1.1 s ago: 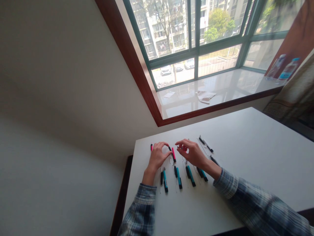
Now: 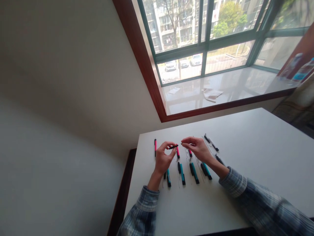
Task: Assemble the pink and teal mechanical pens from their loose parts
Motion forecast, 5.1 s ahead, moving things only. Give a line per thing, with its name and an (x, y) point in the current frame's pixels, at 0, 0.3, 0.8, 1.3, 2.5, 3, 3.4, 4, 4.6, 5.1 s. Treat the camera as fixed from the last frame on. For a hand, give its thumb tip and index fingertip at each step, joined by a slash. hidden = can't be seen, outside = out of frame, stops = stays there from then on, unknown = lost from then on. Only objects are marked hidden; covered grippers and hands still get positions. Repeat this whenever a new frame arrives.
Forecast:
black pen grip section: (173, 147) (174, 147) (175, 148) (175, 148) (174, 148) (175, 148) (175, 148) (175, 147) (166, 145) (167, 148)
left hand: (176, 147)/(176, 146) (177, 149)/(178, 147) (178, 149)/(178, 147) (178, 149)/(179, 148) (179, 150)/(179, 148) (179, 149)/(179, 148) (179, 149)/(179, 148) (179, 149)/(177, 146) (165, 146)/(170, 148) (173, 149)/(171, 151)
right hand: (182, 145)/(181, 143) (181, 146)/(181, 144) (181, 147)/(180, 145) (181, 145)/(183, 150) (181, 147)/(181, 150) (180, 148)/(181, 150) (180, 148)/(181, 151) (181, 149)/(183, 154) stops

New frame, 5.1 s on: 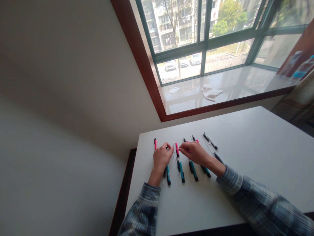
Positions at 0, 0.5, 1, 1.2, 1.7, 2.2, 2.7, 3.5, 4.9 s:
black pen grip section: (167, 147) (165, 147) (167, 147) (171, 149) (166, 147) (165, 148) (170, 151) (169, 153) (173, 146)
thin ink refill: (173, 151) (175, 146) (177, 140) (181, 141) (174, 141) hidden hidden hidden hidden
left hand: (173, 148)/(170, 150) (169, 147)/(168, 149) (176, 143)/(175, 145) (181, 146)/(180, 147) (175, 145)/(173, 147) (170, 147)/(168, 149) (175, 152)/(175, 150) (180, 150)/(176, 146) (180, 147)/(177, 141)
right hand: (179, 149)/(180, 153) (180, 149)/(180, 152) (179, 147)/(178, 145) (179, 145)/(179, 146) (181, 144)/(179, 141) (180, 148)/(178, 149) (180, 148)/(178, 149) stops

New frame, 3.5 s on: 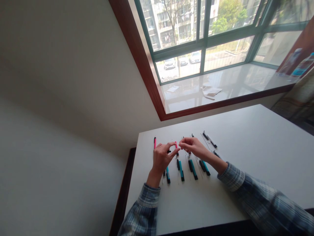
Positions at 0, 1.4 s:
black pen grip section: (169, 151) (173, 145)

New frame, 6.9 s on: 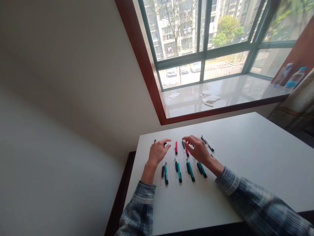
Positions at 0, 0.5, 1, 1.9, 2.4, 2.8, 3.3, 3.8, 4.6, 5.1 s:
black pen grip section: (165, 144) hidden hidden (165, 144) (169, 149) (168, 149) (164, 144) (160, 144) (158, 144) hidden
pink pen barrel: (176, 148) (176, 148) (175, 148) (172, 148) (176, 150) (176, 152) (172, 147) (166, 148) (163, 146) (160, 142)
left hand: (171, 145)/(172, 141) (180, 150)/(177, 140) (180, 150)/(177, 142) (177, 143)/(173, 142) (179, 147)/(179, 148) (181, 148)/(181, 148) (171, 141)/(171, 141) (165, 140)/(166, 142) stops
right hand: (186, 142)/(182, 140) (184, 144)/(181, 142) (183, 145)/(180, 143) (185, 143)/(180, 141) (183, 143)/(182, 142) (181, 146)/(180, 145) (182, 145)/(178, 143) (185, 146)/(184, 146) (184, 146)/(181, 146) (184, 145)/(180, 145)

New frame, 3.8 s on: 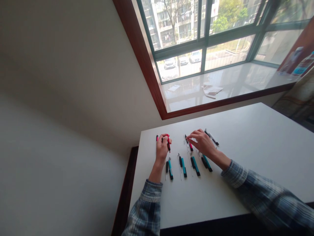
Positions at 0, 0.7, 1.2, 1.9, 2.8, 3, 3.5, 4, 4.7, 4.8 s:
pink pen barrel: (169, 143) (166, 142) (162, 138) (167, 143) (171, 144) (170, 143) (163, 142) (167, 145) (171, 144) (171, 145)
thin ink refill: hidden hidden hidden hidden hidden hidden hidden (173, 143) (180, 138) (181, 138)
left hand: (168, 135)/(169, 137) (164, 135)/(167, 135) (167, 135)/(168, 135) (172, 142)/(170, 144) (180, 143)/(179, 145) (180, 142)/(179, 144) (169, 142)/(167, 143) (169, 146)/(168, 148) (177, 142)/(176, 144) (178, 142)/(177, 144)
right hand: (188, 140)/(187, 140) (187, 141)/(184, 140) (187, 139)/(183, 140) (182, 142)/(182, 144) (184, 145)/(182, 146) (182, 143)/(181, 141) (185, 136)/(186, 136) (184, 136)/(184, 136) (191, 130)/(192, 126) (191, 131)/(191, 126)

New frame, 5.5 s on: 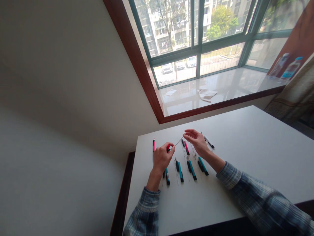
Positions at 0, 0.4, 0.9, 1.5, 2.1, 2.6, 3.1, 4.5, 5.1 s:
pink pen barrel: (168, 148) (169, 148) (170, 149) (176, 152) (176, 150) (176, 151) (175, 149) hidden hidden
thin ink refill: (178, 142) (178, 142) (180, 141) (182, 139) (179, 142) (178, 141) (177, 141) (173, 137) (175, 140)
left hand: (175, 146)/(174, 148) (176, 146)/(176, 147) (178, 146)/(179, 147) (184, 150)/(185, 154) (183, 149)/(184, 152) (183, 149)/(183, 150) (182, 147)/(182, 150) (173, 142)/(179, 144) (175, 143)/(176, 151)
right hand: (184, 136)/(185, 132) (182, 140)/(181, 136) (182, 138)/(181, 135) (184, 137)/(182, 134) (178, 145)/(178, 147) (177, 147)/(179, 148) (177, 147)/(176, 145) (188, 131)/(185, 131) (188, 132)/(184, 131)

